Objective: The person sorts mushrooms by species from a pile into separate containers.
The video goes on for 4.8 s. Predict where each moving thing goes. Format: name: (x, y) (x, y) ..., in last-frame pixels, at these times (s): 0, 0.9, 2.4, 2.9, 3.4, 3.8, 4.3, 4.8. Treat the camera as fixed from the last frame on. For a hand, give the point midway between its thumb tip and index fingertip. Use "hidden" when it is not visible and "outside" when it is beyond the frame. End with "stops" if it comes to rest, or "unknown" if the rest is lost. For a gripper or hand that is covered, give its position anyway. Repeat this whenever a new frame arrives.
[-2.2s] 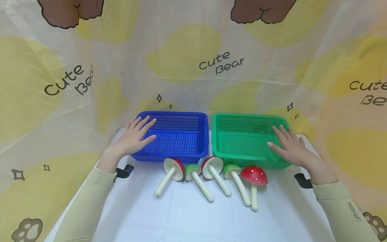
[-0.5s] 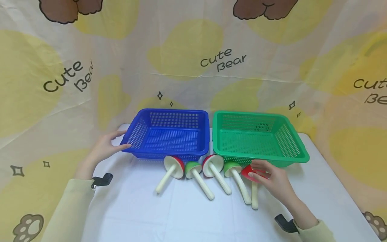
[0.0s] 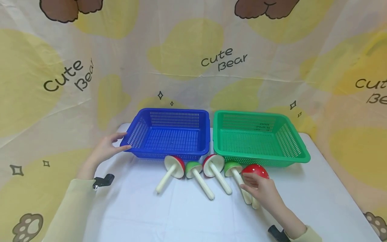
green-capped toy mushroom with curved stem: (237, 177) (237, 177) (203, 138) (192, 127) (189, 123) (189, 132) (165, 136) (165, 136)
right hand: (240, 182) (239, 187) (207, 147) (194, 134) (189, 129) (189, 129) (188, 131) (192, 146)

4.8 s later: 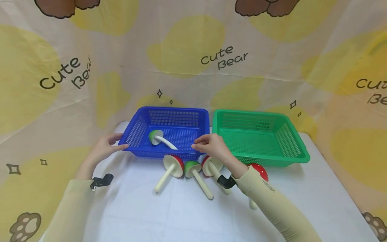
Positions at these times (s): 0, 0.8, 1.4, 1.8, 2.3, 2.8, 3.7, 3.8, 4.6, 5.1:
green-capped toy mushroom: (197, 176) (197, 176) (197, 176) (197, 176) (197, 176) (197, 177) (191, 145) (190, 140) (181, 119) (182, 118)
right hand: (191, 145) (201, 169) (201, 181) (199, 186) (199, 186) (200, 189) (195, 159) (194, 153) (181, 129) (180, 124)

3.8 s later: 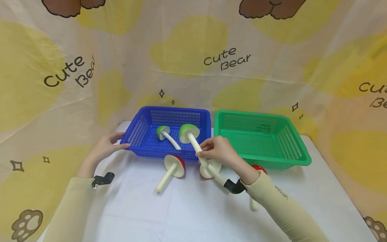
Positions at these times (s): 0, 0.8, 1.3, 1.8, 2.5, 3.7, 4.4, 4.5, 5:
green-capped toy mushroom: (193, 140) (184, 119) (186, 118) (192, 134) stops
right hand: (195, 154) (183, 129) (182, 125) (187, 125) (198, 129) (263, 142) (298, 156) (301, 157) (305, 161)

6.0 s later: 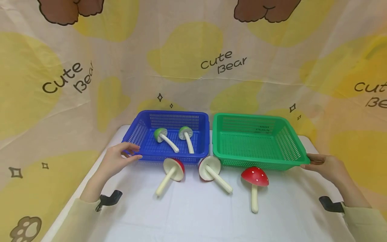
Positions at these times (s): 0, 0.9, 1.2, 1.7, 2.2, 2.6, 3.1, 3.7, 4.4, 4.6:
red-capped toy mushroom: (171, 175) (172, 175) (174, 177) (180, 176) (199, 160) (211, 145) (223, 131) (231, 138) (228, 135) (228, 135)
left hand: (137, 154) (166, 181) (168, 183) (173, 182) (192, 168) (207, 151) (221, 135) (225, 137) (221, 167) (219, 173)

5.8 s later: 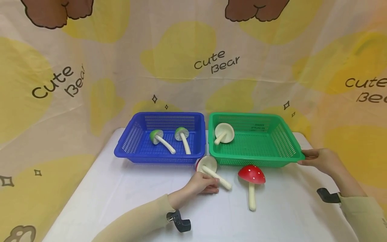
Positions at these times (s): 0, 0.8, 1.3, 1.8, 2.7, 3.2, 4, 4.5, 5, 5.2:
red-capped toy mushroom: (211, 173) (211, 174) (212, 178) (217, 170) (230, 131) (273, 148) stops
left hand: (216, 183) (217, 178) (217, 187) (219, 182) (231, 139) (232, 136) (244, 182) (249, 192) stops

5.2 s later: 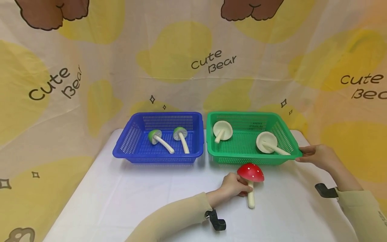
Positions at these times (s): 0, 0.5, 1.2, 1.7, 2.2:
red white-spotted toy mushroom: (250, 181) (250, 183) (248, 163) (241, 138) (235, 129)
left hand: (249, 190) (248, 192) (244, 173) (239, 145) (234, 135)

